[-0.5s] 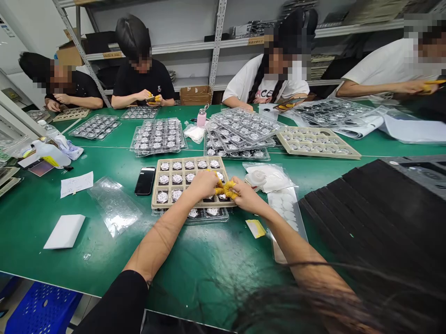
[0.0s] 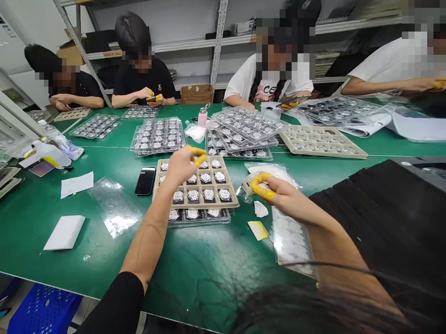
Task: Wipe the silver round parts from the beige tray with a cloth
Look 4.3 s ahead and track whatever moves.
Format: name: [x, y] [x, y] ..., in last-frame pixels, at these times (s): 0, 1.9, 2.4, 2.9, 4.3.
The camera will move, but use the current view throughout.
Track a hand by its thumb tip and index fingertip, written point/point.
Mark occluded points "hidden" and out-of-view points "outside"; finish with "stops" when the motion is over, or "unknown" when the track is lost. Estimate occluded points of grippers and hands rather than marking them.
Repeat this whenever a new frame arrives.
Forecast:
left hand: [204, 158]/[205, 155] [184, 186]/[180, 171] [179, 184]/[176, 170] [181, 185]/[177, 169] [175, 185]/[176, 175]

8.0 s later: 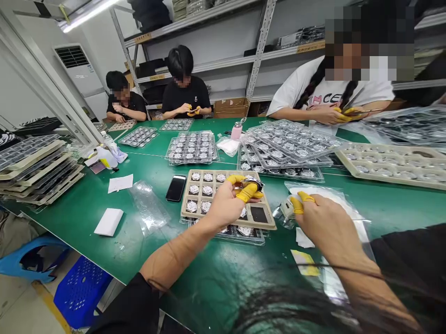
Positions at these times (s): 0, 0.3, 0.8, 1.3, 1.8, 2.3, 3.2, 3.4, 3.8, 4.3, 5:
white wiping cloth: [295, 199] [294, 201] [281, 209] [287, 201] [289, 198] [286, 196] [298, 202] [280, 209] [280, 205] [291, 202] [301, 190]
silver round part: [252, 185] [246, 181] [272, 204] [276, 206] [278, 202] [282, 197] [278, 203] [275, 199] [271, 209] [281, 207] [266, 193]
left hand: [254, 188]/[248, 183] [256, 180]/[245, 178] [271, 210]/[279, 202] [269, 210]/[279, 204] [273, 209]/[279, 201] [282, 206]/[277, 197] [290, 212]/[273, 207] [287, 209]/[273, 202] [261, 215]/[269, 214] [265, 209]/[279, 202] [279, 201]/[259, 187]
right hand: [305, 208]/[303, 219] [302, 202]/[296, 209] [290, 208]/[285, 195] [301, 213]/[278, 206] [299, 210]/[281, 201] [284, 203]/[282, 196] [312, 200]/[307, 190] [286, 201]/[281, 192] [291, 215]/[272, 209] [298, 213]/[285, 205] [310, 199]/[310, 189]

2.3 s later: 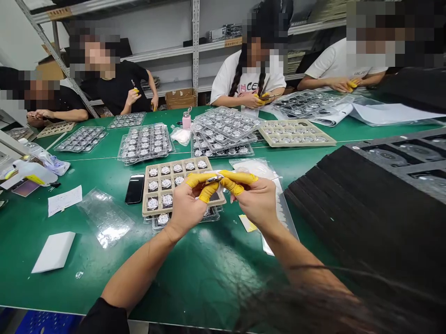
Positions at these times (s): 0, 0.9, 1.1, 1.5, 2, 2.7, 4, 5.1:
white wiping cloth: [224, 175] [232, 179] [221, 188] [219, 185] [226, 180] [234, 168] [244, 175] [230, 191]
silver round part: [215, 178] [209, 185] [207, 182] [207, 191] [211, 188] [197, 179] [213, 195] [211, 195]
left hand: [219, 185]/[216, 178] [222, 190]/[214, 188] [221, 188]/[214, 184] [208, 197]/[214, 194] [208, 192]/[217, 183] [216, 182]/[202, 173] [212, 192]/[211, 191] [190, 197]/[196, 193]
right hand: [220, 182]/[219, 177] [236, 175]/[235, 167] [220, 181]/[218, 173] [227, 191]/[211, 190] [231, 188]/[219, 185] [237, 175]/[238, 166] [253, 169]/[248, 164] [234, 182]/[229, 180]

